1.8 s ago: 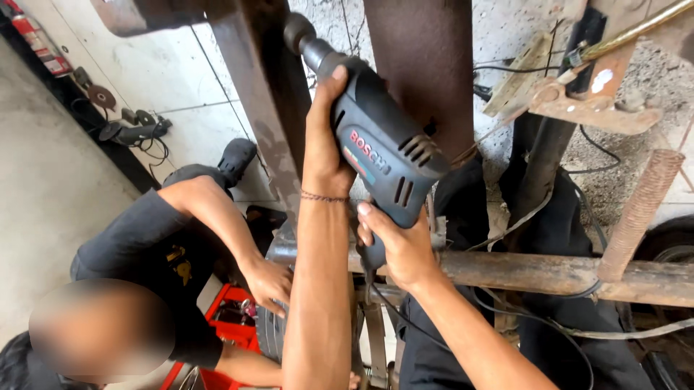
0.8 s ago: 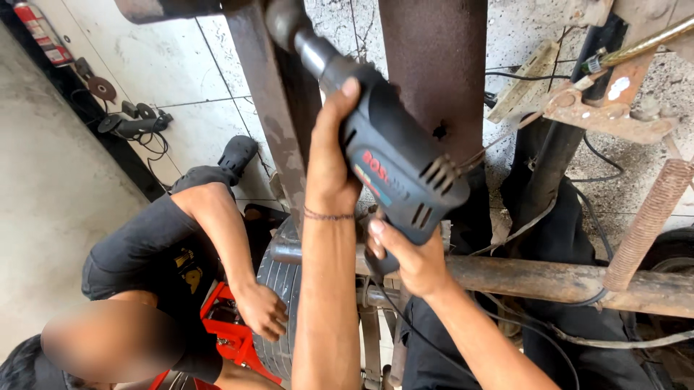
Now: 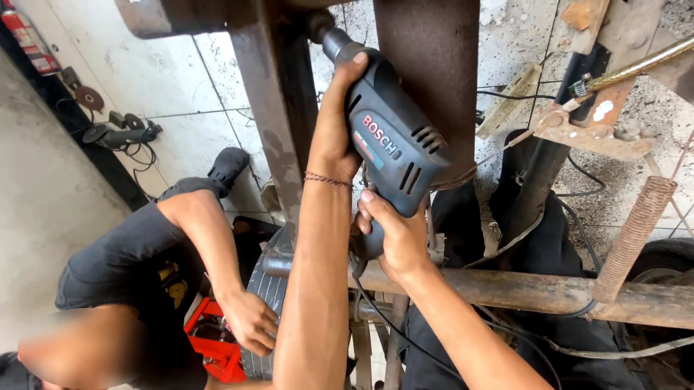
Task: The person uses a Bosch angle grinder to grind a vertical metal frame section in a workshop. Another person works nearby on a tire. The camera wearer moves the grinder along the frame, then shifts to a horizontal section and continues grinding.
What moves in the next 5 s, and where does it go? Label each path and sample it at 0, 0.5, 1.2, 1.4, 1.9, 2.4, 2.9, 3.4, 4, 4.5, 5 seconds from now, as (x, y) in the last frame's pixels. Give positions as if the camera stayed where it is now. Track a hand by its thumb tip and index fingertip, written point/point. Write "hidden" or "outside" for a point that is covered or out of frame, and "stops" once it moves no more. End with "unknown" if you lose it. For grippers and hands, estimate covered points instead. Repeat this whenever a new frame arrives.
gray Bosch corded drill with grinding head: (387, 135) (413, 200) (418, 251) (409, 270) (417, 265) (417, 263) (417, 262) (421, 268) (425, 258) (441, 270) (434, 229)
left hand: (358, 56)/(386, 70) (375, 142)/(404, 144) (373, 211)/(394, 209) (365, 234)/(388, 229) (361, 231)/(383, 226) (359, 233)/(380, 225) (358, 233)/(380, 226) (359, 239)/(381, 231) (359, 230)/(377, 221) (376, 233)/(389, 226) (365, 192)/(383, 185)
right hand: (365, 195)/(371, 190) (410, 270)/(400, 247) (424, 304)/(422, 300) (418, 322)/(421, 317) (430, 320)/(431, 314) (433, 322)/(431, 313) (441, 323)/(438, 316) (443, 328)/(438, 319) (450, 320)/(444, 312) (461, 338)/(453, 328) (454, 303)/(446, 290)

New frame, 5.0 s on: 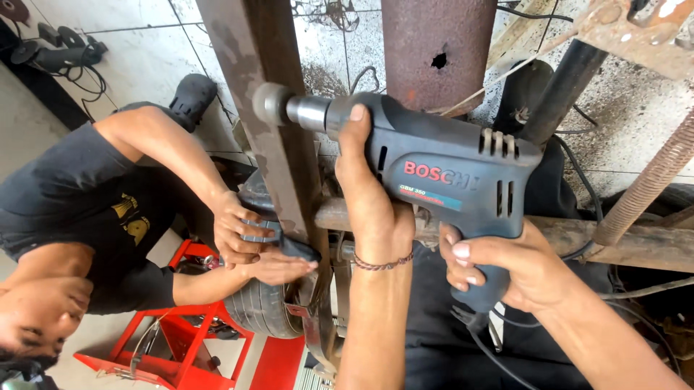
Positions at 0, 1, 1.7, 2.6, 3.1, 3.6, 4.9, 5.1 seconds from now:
gray Bosch corded drill with grinding head: (439, 165) (429, 172) (417, 200) (427, 162) (440, 275) (529, 341) outside outside
left hand: (351, 116)/(374, 110) (351, 123)/(379, 118) (354, 159)/(380, 154) (350, 114)/(381, 105) (369, 235)/(407, 219) (424, 325)/(478, 317) outside outside
right hand: (461, 253)/(449, 239) (446, 253)/(439, 241) (436, 267)/(434, 256) (443, 238)/(435, 230) (482, 365)/(452, 316) outside/(548, 386) outside outside

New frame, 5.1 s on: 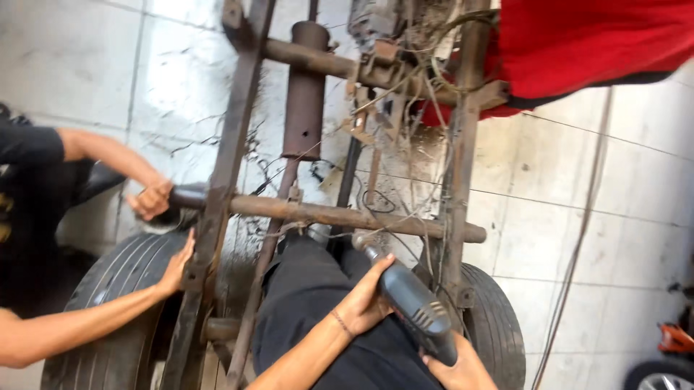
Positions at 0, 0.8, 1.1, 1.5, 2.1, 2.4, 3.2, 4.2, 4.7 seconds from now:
gray Bosch corded drill with grinding head: (412, 301) (518, 360) (521, 356) (508, 331) (496, 380) (524, 362) (555, 306) (545, 304) (546, 302)
left hand: (389, 255)/(405, 272) (305, 237)/(295, 231) (249, 254)/(238, 233) (370, 237)/(362, 234) (508, 248)/(528, 229) (500, 248)/(523, 245) (560, 277)/(551, 291) (550, 280)/(539, 288) (552, 276)/(540, 284)
right hand: (426, 359)/(424, 343) outside/(495, 382) (503, 378)/(497, 373) (504, 369)/(501, 367) outside outside (556, 332)/(552, 330) (545, 325)/(543, 326) (545, 324)/(543, 326)

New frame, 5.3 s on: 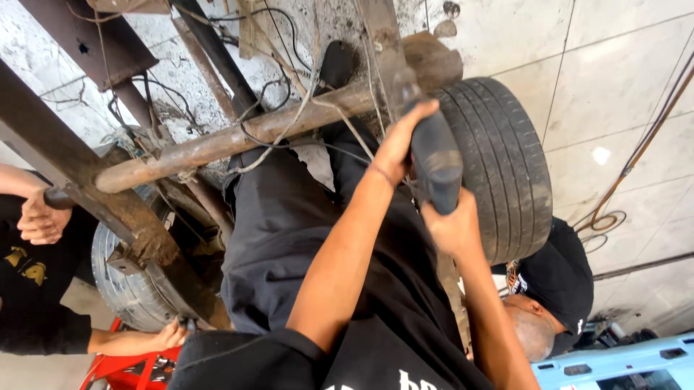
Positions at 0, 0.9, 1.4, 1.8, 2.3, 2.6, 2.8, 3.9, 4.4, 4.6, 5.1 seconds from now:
gray Bosch corded drill with grinding head: (435, 149) (424, 163) (429, 169) (426, 138) (427, 130) (439, 146) (441, 153) (411, 145) (419, 131) (408, 127) (419, 125)
left hand: (430, 104)/(434, 116) (415, 119)/(422, 133) (421, 129)/(429, 143) (418, 95)/(427, 111) (418, 86)/(427, 106) (432, 100)/(435, 116) (434, 114)/(433, 133) (399, 101)/(406, 117) (409, 90)/(415, 108) (398, 88)/(408, 106) (407, 87)/(415, 105)
right hand: (426, 202)/(431, 197) (420, 212)/(428, 210) (425, 218)/(433, 217) (424, 192)/(434, 193) (422, 183)/(432, 181) (426, 196)/(430, 196) (427, 205)/(431, 205) (406, 194)/(414, 196) (414, 183)/(425, 180) (405, 181)/(414, 179) (414, 181)/(422, 180)

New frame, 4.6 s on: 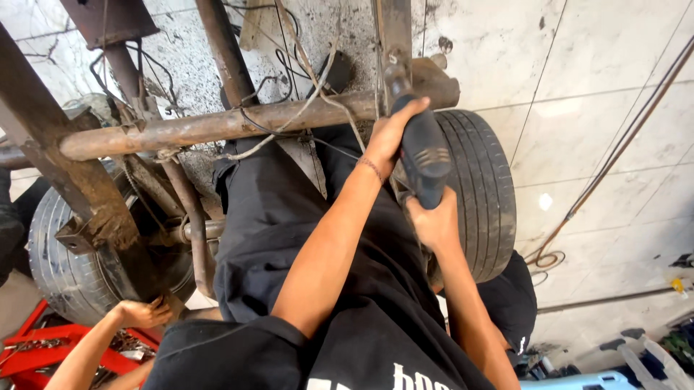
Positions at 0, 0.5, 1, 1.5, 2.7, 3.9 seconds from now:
gray Bosch corded drill with grinding head: (423, 143) (433, 143) (441, 127) (437, 109) (416, 205) (352, 284)
left hand: (423, 103)/(423, 123) (431, 103)/(429, 124) (443, 85)/(437, 105) (427, 68)/(429, 88) (186, 171)/(204, 166) (111, 175)/(127, 179)
right hand: (411, 195)/(419, 195) (419, 197)/(426, 198) (425, 182)/(429, 184) (429, 173)/(434, 172) (411, 256)/(414, 251) (331, 325)/(330, 324)

